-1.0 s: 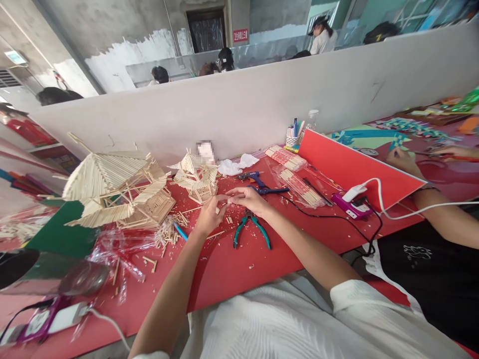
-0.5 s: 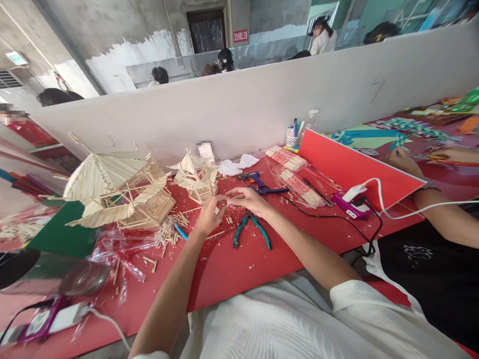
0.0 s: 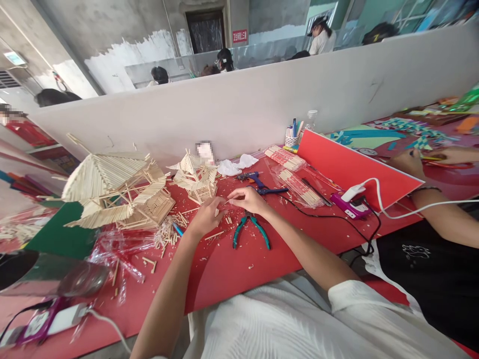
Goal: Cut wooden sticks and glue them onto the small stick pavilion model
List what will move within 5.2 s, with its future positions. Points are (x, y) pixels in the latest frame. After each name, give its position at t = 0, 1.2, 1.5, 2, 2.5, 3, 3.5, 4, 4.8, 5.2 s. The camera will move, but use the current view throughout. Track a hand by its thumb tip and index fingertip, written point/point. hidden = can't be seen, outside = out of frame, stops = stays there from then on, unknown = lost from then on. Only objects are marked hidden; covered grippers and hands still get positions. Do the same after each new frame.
short thin wooden stick: (226, 200) (225, 204) (225, 204) (225, 206) (226, 205) (226, 205) (222, 204) (224, 204) (206, 202) (200, 203)
left hand: (226, 212)/(227, 205) (227, 211)/(226, 208) (224, 210)/(227, 208) (223, 212)/(227, 210) (224, 215)/(227, 213) (227, 223)/(227, 221) (219, 207)/(225, 205) (229, 208)/(224, 207) (212, 201)/(210, 205) (208, 202)/(203, 205)
right hand: (229, 202)/(227, 200) (227, 209)/(226, 203) (227, 208)/(226, 205) (231, 211)/(226, 207) (232, 210)/(229, 211) (234, 208)/(227, 207) (224, 207)/(225, 205) (227, 205)/(226, 207) (257, 184)/(257, 183) (259, 184)/(258, 182)

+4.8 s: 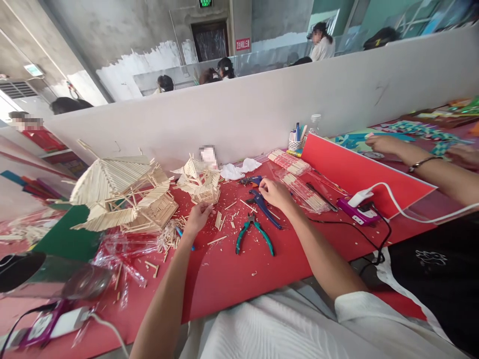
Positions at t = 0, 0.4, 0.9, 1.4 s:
short thin wooden stick: (209, 205) (203, 207) (199, 207) (198, 206)

